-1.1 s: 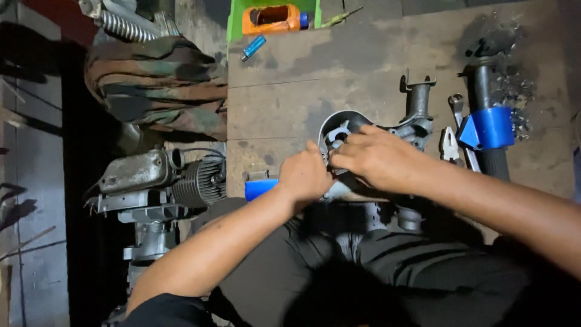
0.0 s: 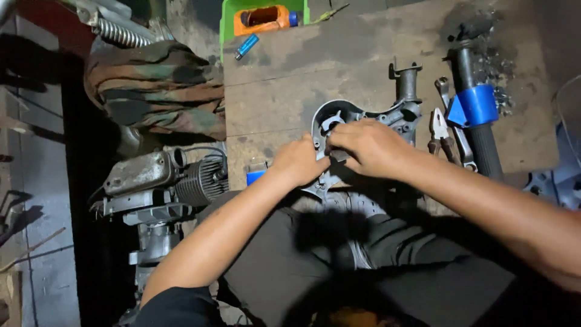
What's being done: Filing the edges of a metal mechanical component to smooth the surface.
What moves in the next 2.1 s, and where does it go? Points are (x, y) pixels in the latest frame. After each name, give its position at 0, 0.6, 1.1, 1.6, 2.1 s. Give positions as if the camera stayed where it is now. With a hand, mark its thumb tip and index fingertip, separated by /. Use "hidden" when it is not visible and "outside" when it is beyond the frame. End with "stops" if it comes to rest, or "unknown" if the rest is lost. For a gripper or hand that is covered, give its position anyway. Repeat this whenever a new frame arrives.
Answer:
dark folded sandpaper piece: (339, 155) (341, 162) (348, 158) (351, 153) (352, 152)
right hand: (345, 162)/(327, 139) (340, 166)/(327, 145) (344, 155)/(327, 145) (350, 150)/(335, 144) (350, 150)/(335, 144)

